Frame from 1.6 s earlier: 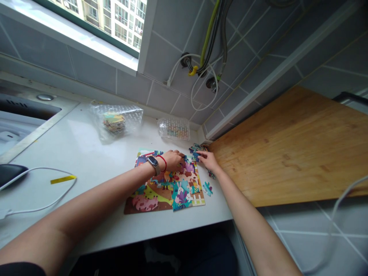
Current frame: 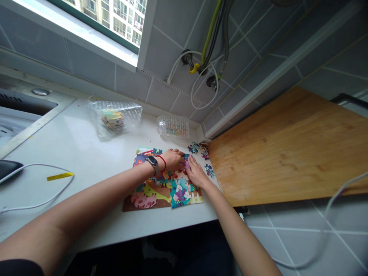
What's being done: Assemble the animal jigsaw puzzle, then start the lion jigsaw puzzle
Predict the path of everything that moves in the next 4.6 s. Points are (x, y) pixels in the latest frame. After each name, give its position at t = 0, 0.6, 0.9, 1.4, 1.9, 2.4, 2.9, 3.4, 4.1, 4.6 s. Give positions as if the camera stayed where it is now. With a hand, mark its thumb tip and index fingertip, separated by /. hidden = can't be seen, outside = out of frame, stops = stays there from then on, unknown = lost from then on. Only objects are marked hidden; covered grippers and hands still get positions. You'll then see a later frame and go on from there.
left hand: (181, 167)/(183, 165) (179, 163)/(184, 161) (173, 156)/(177, 154) (174, 158)/(178, 154) (175, 159)/(178, 156) (179, 157)/(179, 154) (172, 158)/(170, 158) (151, 166)/(151, 164) (166, 209)/(169, 207) (189, 210)/(193, 197)
right hand: (186, 167)/(186, 157) (187, 165)/(188, 156) (187, 166)/(188, 157) (187, 165)/(189, 156) (188, 163)/(190, 156) (214, 187)/(210, 182) (213, 185)/(208, 182) (212, 185)/(207, 186) (213, 186)/(208, 186) (212, 186)/(208, 183)

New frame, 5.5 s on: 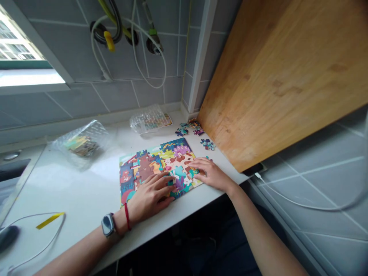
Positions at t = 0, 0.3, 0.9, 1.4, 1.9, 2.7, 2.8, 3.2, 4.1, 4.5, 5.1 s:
left hand: (172, 196)/(177, 189) (173, 202)/(177, 189) (172, 201)/(178, 191) (172, 202)/(177, 199) (168, 198)/(171, 189) unknown
right hand: (194, 175)/(186, 166) (193, 175)/(188, 163) (193, 172)/(189, 165) (203, 167)/(201, 160) (205, 171)/(201, 166) (148, 182)/(136, 164) (147, 183)/(135, 164) (146, 182)/(135, 171) (145, 184)/(138, 175) (145, 183)/(137, 175) (144, 184)/(134, 176)

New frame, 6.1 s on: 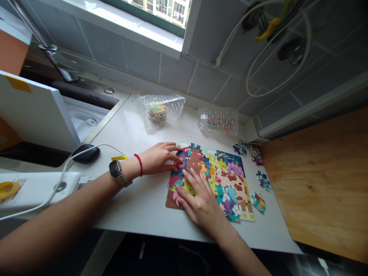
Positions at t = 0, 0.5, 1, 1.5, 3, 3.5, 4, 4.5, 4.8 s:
left hand: (176, 169)/(181, 164) (176, 171)/(181, 164) (176, 171)/(181, 165) (176, 171)/(181, 164) (177, 170)/(185, 167) (177, 171)/(184, 167) (177, 171)/(184, 157) (176, 175)/(184, 158) (173, 179)/(185, 148)
right hand: (181, 198)/(175, 187) (184, 198)/(174, 188) (183, 197)/(173, 186) (182, 187)/(175, 178) (192, 181)/(186, 168) (189, 185)/(183, 170) (183, 190)/(185, 167) (192, 183)/(191, 164) (193, 180)/(192, 164)

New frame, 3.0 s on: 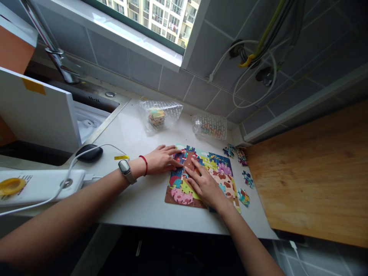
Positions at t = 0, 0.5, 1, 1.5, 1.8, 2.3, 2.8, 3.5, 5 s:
left hand: (175, 169)/(182, 167) (175, 171)/(181, 167) (175, 170)/(181, 158) (173, 174)/(181, 159) (171, 178)/(182, 150) (171, 180)/(182, 152) (176, 184)/(186, 166) (177, 186)/(191, 154) (176, 181)/(189, 154)
right hand: (189, 179)/(183, 168) (186, 183)/(180, 169) (180, 187)/(182, 167) (189, 181)/(188, 164) (190, 178)/(188, 164) (191, 176)/(188, 165) (190, 176)/(187, 166) (190, 175)/(187, 167) (186, 177)/(182, 169)

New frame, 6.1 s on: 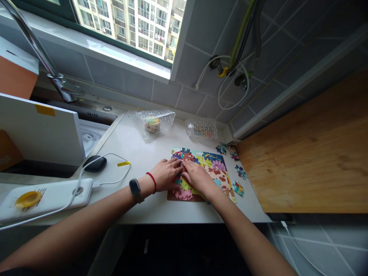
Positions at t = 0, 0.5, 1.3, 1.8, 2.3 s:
left hand: (178, 190)/(183, 170) (178, 188)/(181, 169) (178, 177)/(178, 166) (176, 170)/(175, 161) (178, 170)/(174, 160)
right hand: (184, 174)/(180, 164) (182, 174)/(180, 164) (190, 173)/(187, 165) (246, 179)/(243, 174) (246, 179)/(239, 175)

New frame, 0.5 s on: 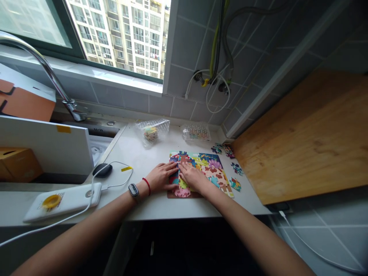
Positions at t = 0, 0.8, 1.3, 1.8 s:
left hand: (177, 186)/(179, 170) (176, 176)/(176, 167) (174, 170)/(173, 162) (175, 170)/(172, 162)
right hand: (180, 174)/(178, 165) (187, 172)/(184, 166) (242, 174)/(239, 169) (242, 174)/(236, 171)

